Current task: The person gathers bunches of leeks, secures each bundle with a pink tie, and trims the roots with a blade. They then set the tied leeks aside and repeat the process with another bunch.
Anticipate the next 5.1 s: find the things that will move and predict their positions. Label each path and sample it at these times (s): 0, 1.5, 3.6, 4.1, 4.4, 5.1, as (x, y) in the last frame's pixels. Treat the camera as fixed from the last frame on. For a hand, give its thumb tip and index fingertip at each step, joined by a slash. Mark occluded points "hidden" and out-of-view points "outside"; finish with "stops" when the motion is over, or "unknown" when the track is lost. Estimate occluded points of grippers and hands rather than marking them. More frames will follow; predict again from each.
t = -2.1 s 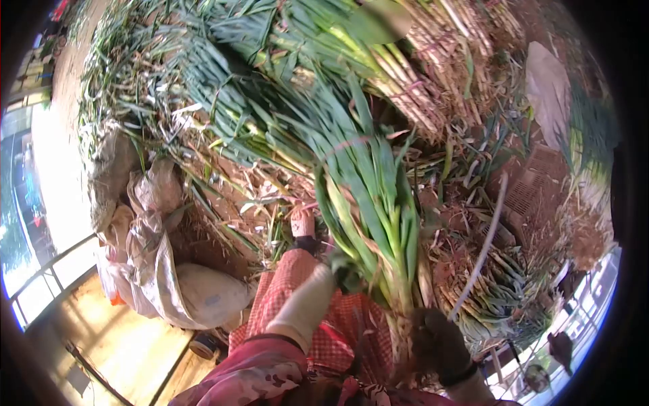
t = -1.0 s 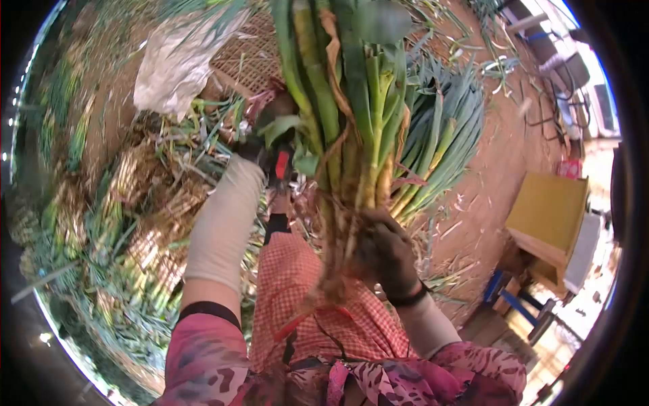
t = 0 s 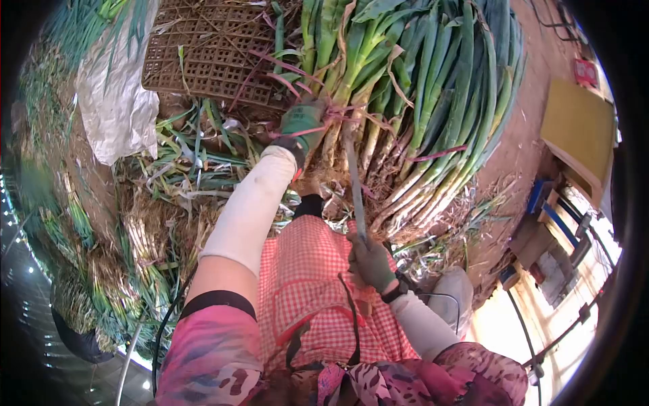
long knife: (356, 193) (480, 52) (442, 138) (378, 204) (354, 225) (281, 294)
bunch of pink ties: (299, 101) (186, 103) (238, 54) (227, 304) (283, 311) (329, 321)
left hand: (325, 117)/(326, 102) (187, 86)/(192, 94) (230, 70)/(242, 81) (239, 313)/(240, 310) (296, 321)/(298, 320) (332, 320)/(335, 319)
right hand: (354, 237)/(352, 238) (483, 132)/(464, 120) (431, 204)/(427, 198) (383, 245)/(387, 252) (367, 254)/(375, 260) (314, 305)/(316, 302)

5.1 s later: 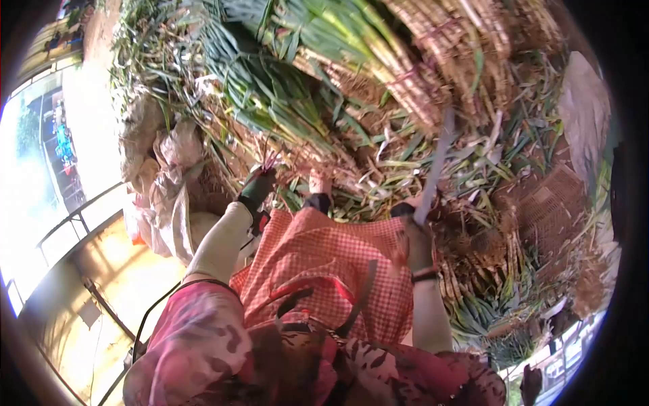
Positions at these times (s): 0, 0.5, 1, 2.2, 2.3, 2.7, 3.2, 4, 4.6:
long knife: (436, 167) (339, 109) (342, 104) (430, 210) (430, 209) (459, 257) (493, 317) (463, 373) (472, 321)
bunch of pink ties: (267, 162) (244, 221) (267, 222) (306, 127) (306, 124) (287, 138) (385, 169) hidden (531, 293)
leek bundle: (272, 99) (272, 99) (250, 105) (364, 173) (364, 171) (394, 234) (491, 329) (536, 372) (510, 320)
left hand: (271, 171)/(273, 175) (247, 225)/(252, 229) (266, 226)/(272, 225) (311, 133)/(315, 132) (312, 131)/(314, 134) (295, 144)/(299, 145) (409, 186)/(395, 159) (538, 394)/(540, 390) (536, 288)/(537, 283)
right hand: (409, 218)/(408, 219) (319, 139)/(323, 138) (314, 127)/(314, 127) (371, 264)/(370, 268) (369, 266)/(368, 271) (397, 311)/(393, 314) (441, 356)/(440, 353) (467, 364)/(471, 360) (476, 312)/(475, 311)

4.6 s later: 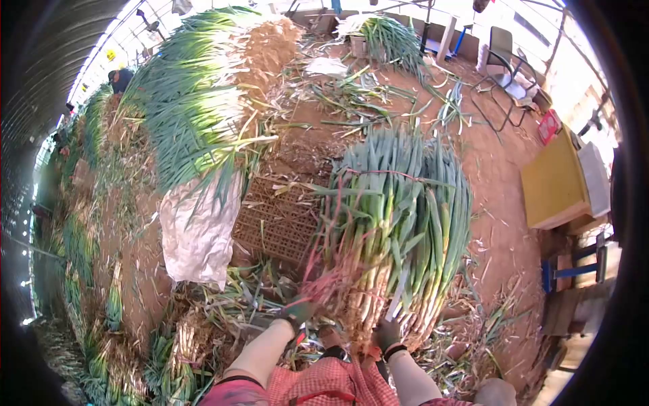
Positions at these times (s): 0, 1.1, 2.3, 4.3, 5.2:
long knife: (396, 297) (382, 332) (410, 227) (468, 287) (519, 290)
bunch of pink ties: (324, 284) (363, 299) (181, 286) (339, 260) (494, 364)
leek bundle: (370, 228) (391, 225) stops
left hand: (313, 302)/(313, 293) (371, 299)/(369, 295) (188, 261)/(183, 258) (329, 280)/(324, 262) (501, 370)/(507, 360)
right hand: (381, 318)/(382, 318) (379, 361)/(379, 359) (413, 274)/(409, 273) (453, 345)/(447, 342) (493, 388)/(489, 364)

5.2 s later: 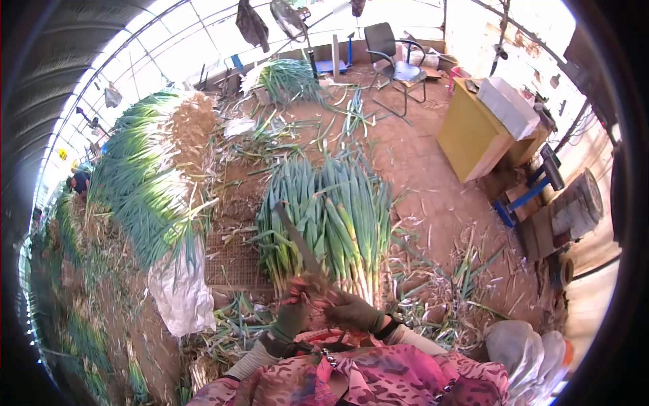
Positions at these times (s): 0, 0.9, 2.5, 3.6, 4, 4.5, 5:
bunch of pink ties: (306, 292) (402, 288) (414, 298) (410, 212) (400, 230) (370, 240) (407, 295)
left hand: (314, 296)/(316, 288) (98, 301)/(103, 294) (174, 393)/(182, 385) (382, 328)/(378, 323) (383, 381)/(377, 378) (424, 350)/(426, 340) (282, 328)/(279, 325)
right hand: (328, 314)/(319, 297) (398, 310)/(400, 308) (413, 315)/(415, 307) (403, 228)/(405, 228) (395, 249)/(398, 247) (384, 265)/(386, 259) (410, 316)/(410, 309)

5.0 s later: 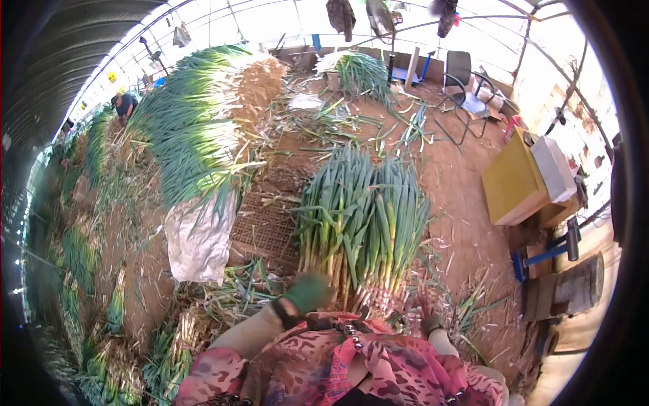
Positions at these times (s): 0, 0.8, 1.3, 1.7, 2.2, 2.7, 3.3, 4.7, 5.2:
long knife: hidden hidden (393, 285) (214, 346) (221, 400) (229, 372) (251, 372) (258, 393) (269, 372)
bunch of pink ties: (425, 304) (417, 309) (398, 300) (244, 360) (250, 391) outside outside outside outside
left hand: (332, 294)/(329, 290) (288, 328)/(284, 331) (287, 362)/(287, 363) (272, 385)/(260, 372) (280, 400)/(278, 395) outside outside outside outside
right hand: (422, 324)/(423, 318) (415, 325)/(416, 324) (408, 325)/(411, 325) (262, 372)/(260, 371) (256, 404)/(254, 403) (248, 383)/(252, 383) (274, 385)/(276, 384) outside (294, 395)/(298, 394)

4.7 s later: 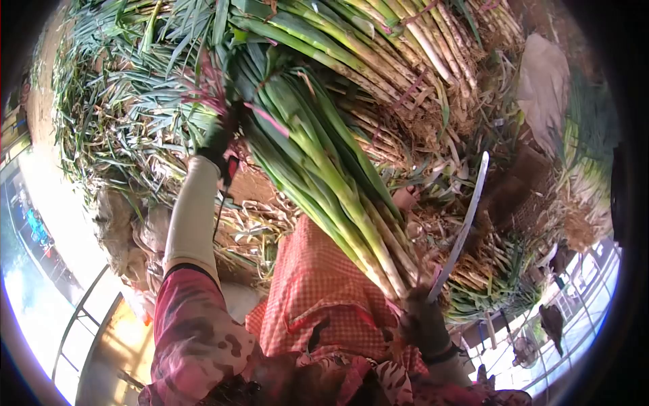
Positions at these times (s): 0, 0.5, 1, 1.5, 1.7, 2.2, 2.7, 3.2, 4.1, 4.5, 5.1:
long knife: (464, 231) (478, 259) (462, 324) (451, 348) (453, 348) (444, 320) (429, 327) (432, 313) (465, 350) (468, 347) (457, 327)
bunch of pink ties: (208, 91) (271, 146) (479, 262) (535, 345) (518, 355) (476, 307) (464, 297) (456, 301) (500, 336) (478, 334) (484, 325)
leek bundle: (319, 173) (401, 240) (478, 334) (507, 354) (494, 356) (473, 332) stops
left hand: (235, 104)/(244, 107) (292, 160)/(305, 159) (456, 292)/(447, 282) (521, 351)/(522, 348) (510, 359)/(510, 357) (466, 316)/(468, 308) (453, 305)/(458, 295) (451, 305)/(456, 297) (496, 336)/(498, 329) (478, 333)/(482, 326) (481, 325)/(483, 320)
right hand: (410, 302)/(413, 301) (438, 329)/(435, 330) (434, 356)/(431, 355) (440, 358)/(436, 355) (454, 348)/(454, 343) (448, 315)/(447, 311) (423, 345)/(420, 342) (426, 323)/(422, 319) (458, 355)/(459, 351) (463, 351)/(463, 345) (450, 335)/(450, 332)

